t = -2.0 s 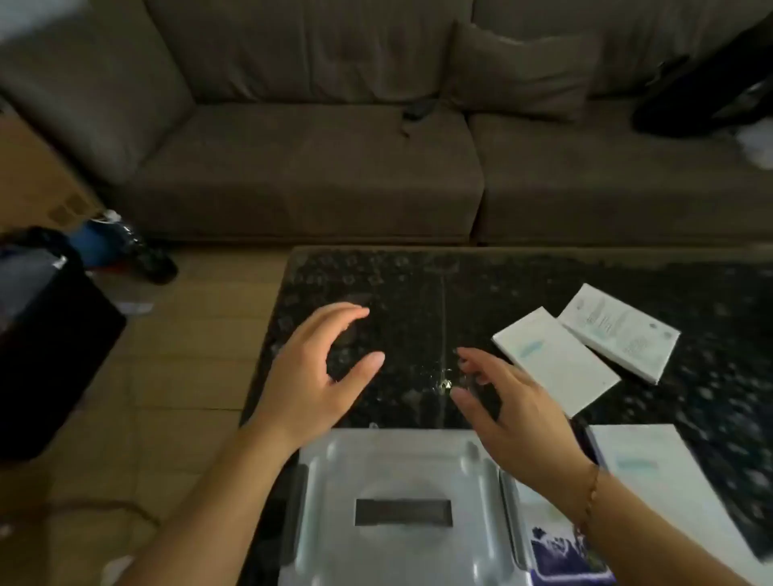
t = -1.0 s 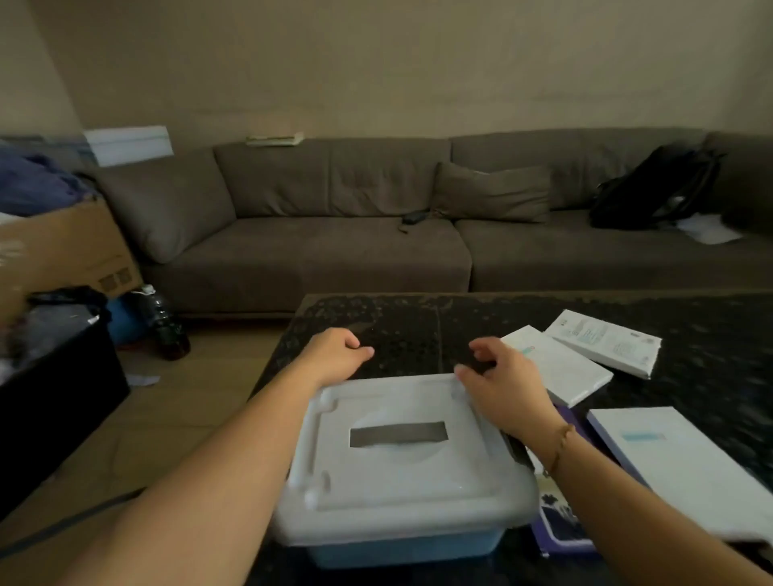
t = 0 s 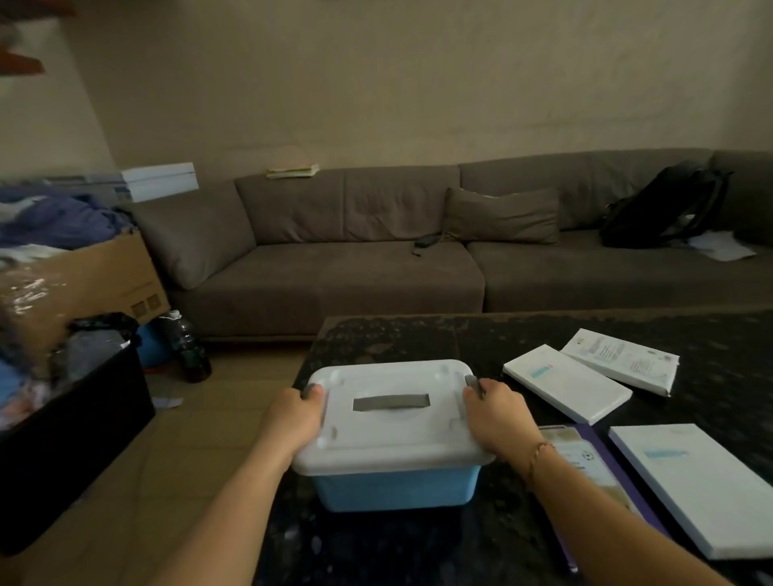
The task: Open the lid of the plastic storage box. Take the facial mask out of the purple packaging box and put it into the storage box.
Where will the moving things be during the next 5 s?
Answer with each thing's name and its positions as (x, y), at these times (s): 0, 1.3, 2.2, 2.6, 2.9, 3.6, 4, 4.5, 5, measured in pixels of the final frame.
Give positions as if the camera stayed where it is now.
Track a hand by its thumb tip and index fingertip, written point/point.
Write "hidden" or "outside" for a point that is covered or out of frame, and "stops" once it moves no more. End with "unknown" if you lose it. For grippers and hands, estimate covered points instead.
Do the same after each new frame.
white plastic lid with gray handle: (393, 411) (397, 399) (390, 333) (387, 368) stops
blue plastic storage box: (396, 487) (354, 488) stops
purple packaging box: (594, 481) (594, 481) (594, 481) (594, 481) (594, 481) (594, 481) (592, 491) (632, 485) (656, 539)
left hand: (315, 381)/(315, 411) (306, 389)/(313, 390) (328, 336)/(334, 335) (320, 375)/(324, 379) (319, 367)/(332, 386) (337, 353)/(347, 337) (621, 555)/(554, 477) (610, 551)/(576, 462) (656, 561)/(596, 501)
right hand: (468, 382)/(472, 386) (466, 385)/(474, 398) (448, 332)/(445, 328) (453, 361)/(451, 368) (466, 374)/(446, 372) (603, 513)/(612, 478) (589, 523)/(629, 476) (644, 568)/(674, 481) outside/(651, 579)

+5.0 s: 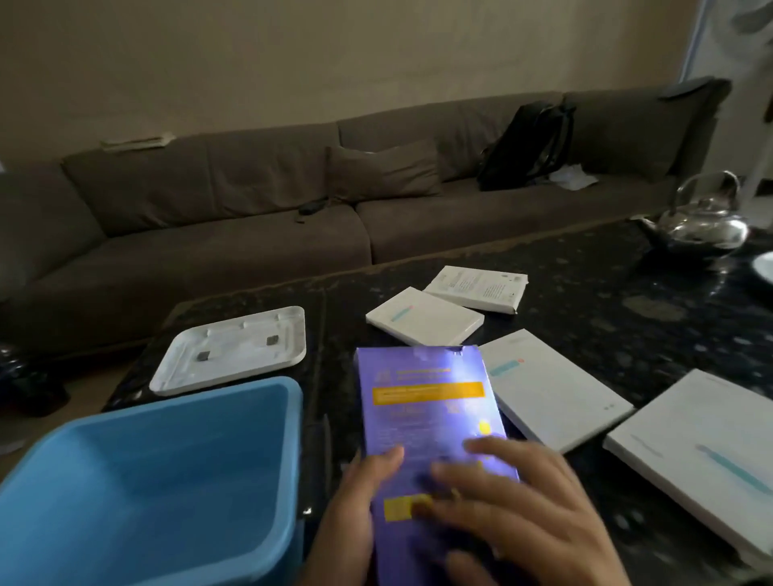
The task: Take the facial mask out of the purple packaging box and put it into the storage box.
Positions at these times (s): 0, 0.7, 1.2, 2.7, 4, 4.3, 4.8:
purple packaging box: (435, 459) (460, 504) (456, 513) (484, 541) (438, 461) (456, 427) (446, 446)
left hand: (423, 485)/(415, 431) (439, 528)/(447, 466) (429, 519)/(448, 471) (419, 582)/(471, 509) (421, 505)/(418, 432) (461, 468)/(447, 402) (431, 465)/(419, 423)
right hand: (450, 521)/(427, 505) (469, 406)/(476, 398) (488, 409)/(477, 401) (505, 406)/(502, 443) (516, 384)/(507, 370) (519, 374)/(523, 350) (479, 428)/(490, 408)

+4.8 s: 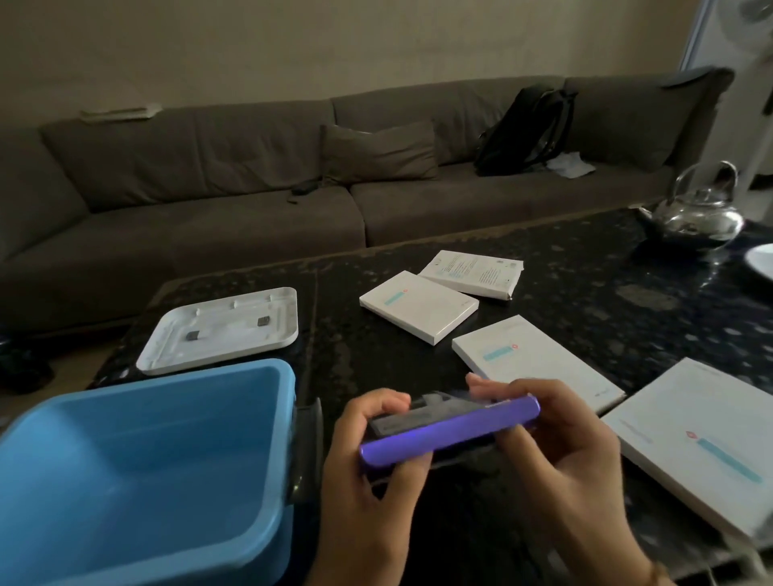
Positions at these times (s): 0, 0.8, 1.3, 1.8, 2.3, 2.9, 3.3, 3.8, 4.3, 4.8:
purple packaging box: (444, 429) (438, 421) (421, 412) (424, 423) (427, 437) (432, 466) stops
purple-edged facial mask sachet: hidden hidden hidden (492, 528) (501, 567) outside (369, 505) (55, 303) (112, 463) (181, 509)
left hand: (430, 448)/(418, 406) (422, 425)/(449, 426) (421, 428)/(423, 408) (437, 469)/(444, 460) (447, 521)/(454, 489) (490, 522)/(499, 490) (222, 513)/(237, 446) (55, 310)/(108, 251) outside (81, 431)/(108, 404)
right hand: (478, 412)/(490, 392) (466, 438)/(466, 430) (463, 449)/(461, 452) outside outside outside outside/(429, 500) (108, 211)/(167, 155) (105, 406)/(103, 412) (176, 490)/(180, 472)

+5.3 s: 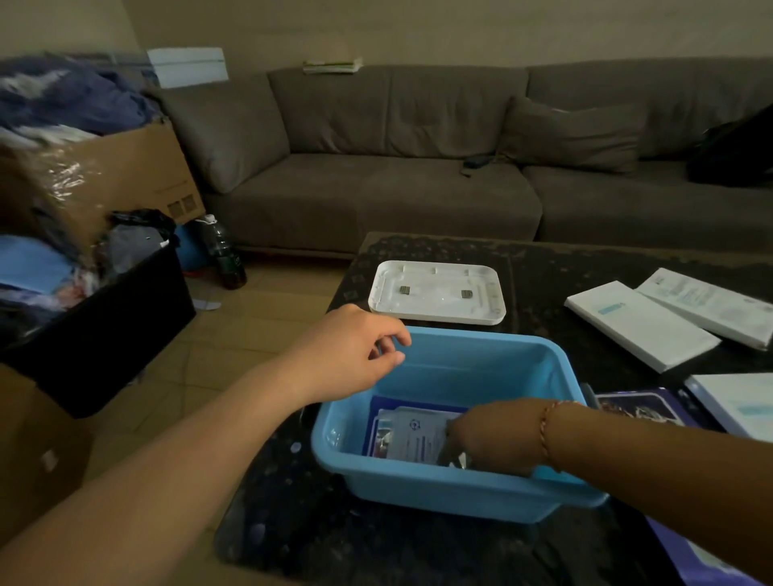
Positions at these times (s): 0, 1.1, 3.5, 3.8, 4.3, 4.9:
purple packaging box: (676, 483) (692, 490) (696, 514) stops
purple-edged facial mask sachet: hidden hidden outside outside (607, 427) (473, 389)
left hand: (402, 351)/(413, 343) outside/(731, 554) outside outside (512, 346)/(511, 299) (361, 297)/(361, 279)
right hand: (464, 464)/(432, 459) outside outside outside (673, 436)/(635, 407) (488, 383)/(488, 354)

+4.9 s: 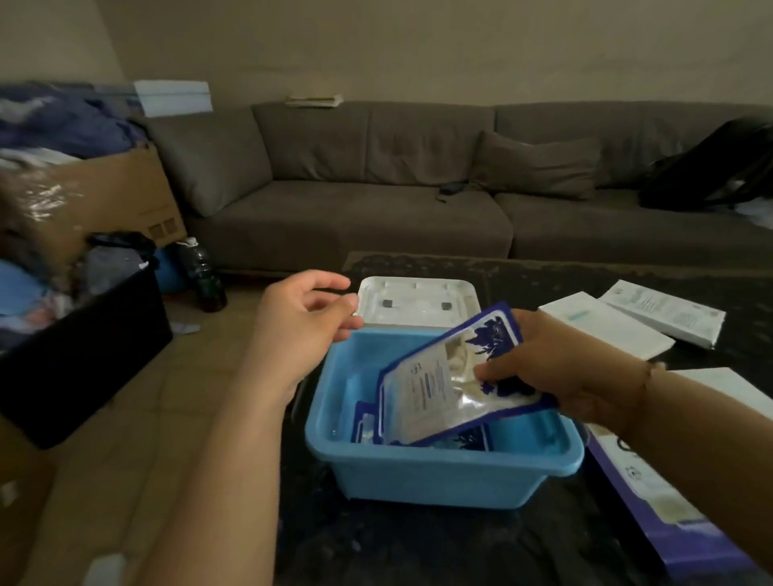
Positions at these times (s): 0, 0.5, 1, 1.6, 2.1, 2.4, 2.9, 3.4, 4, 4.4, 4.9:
purple packaging box: (658, 489) (658, 489) (658, 489) (658, 489) (658, 489) (671, 467) (679, 443) (674, 444) (672, 443) (665, 441) (655, 473)
purple-edged facial mask sachet: (457, 381) (425, 421) (421, 431) stops
purple-edged facial mask sachet: hidden hidden hidden hidden hidden hidden hidden (697, 526) (733, 557) (753, 573) outside
left hand: (351, 295)/(351, 278) (350, 338)/(345, 319) (347, 339)/(343, 321) (381, 287)/(383, 281) (715, 579)/(720, 553) (691, 572)/(687, 514) (698, 502)/(671, 492) (680, 479)/(653, 489) (681, 472)/(654, 484) (683, 490)/(652, 505) outside/(732, 478)
right hand: (470, 372)/(470, 346) (442, 430)/(437, 413) (450, 434)/(446, 429) (737, 376)/(694, 353) outside (740, 543)/outside (726, 544)/(706, 509) (738, 554)/(703, 527) outside outside outside

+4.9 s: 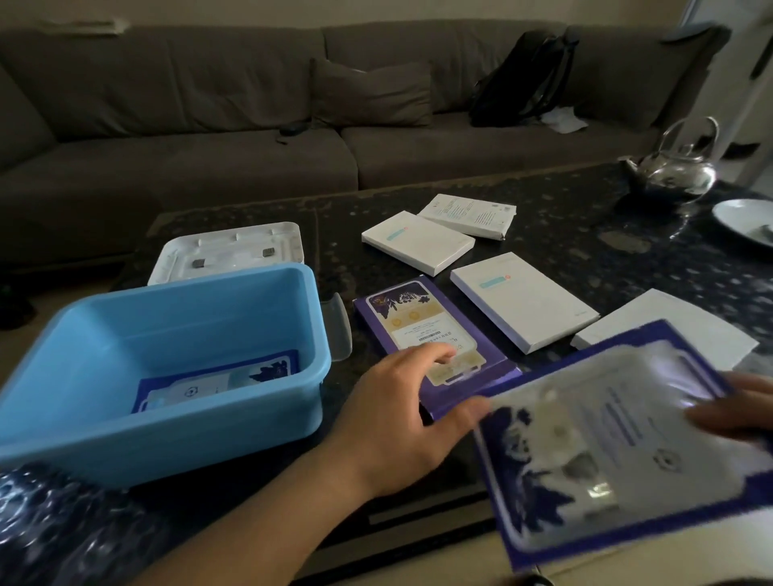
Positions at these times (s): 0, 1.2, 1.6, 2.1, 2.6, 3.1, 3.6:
purple-edged facial mask sachet: (616, 441) (260, 292) (217, 331) (228, 383) (216, 393) (224, 389) (224, 389)
left hand: (491, 396)/(464, 343) (136, 256)/(115, 171) (82, 275)/(84, 261) (86, 281)/(78, 261) (86, 275)/(80, 260) (89, 260)/(86, 251) (450, 410)/(453, 379)
right hand: (712, 506)/(641, 414) (261, 257)/(266, 256) (216, 295)/(195, 284) (224, 378)/(225, 359) (232, 407)/(194, 400) (207, 399)/(169, 381) (513, 284)/(504, 283)

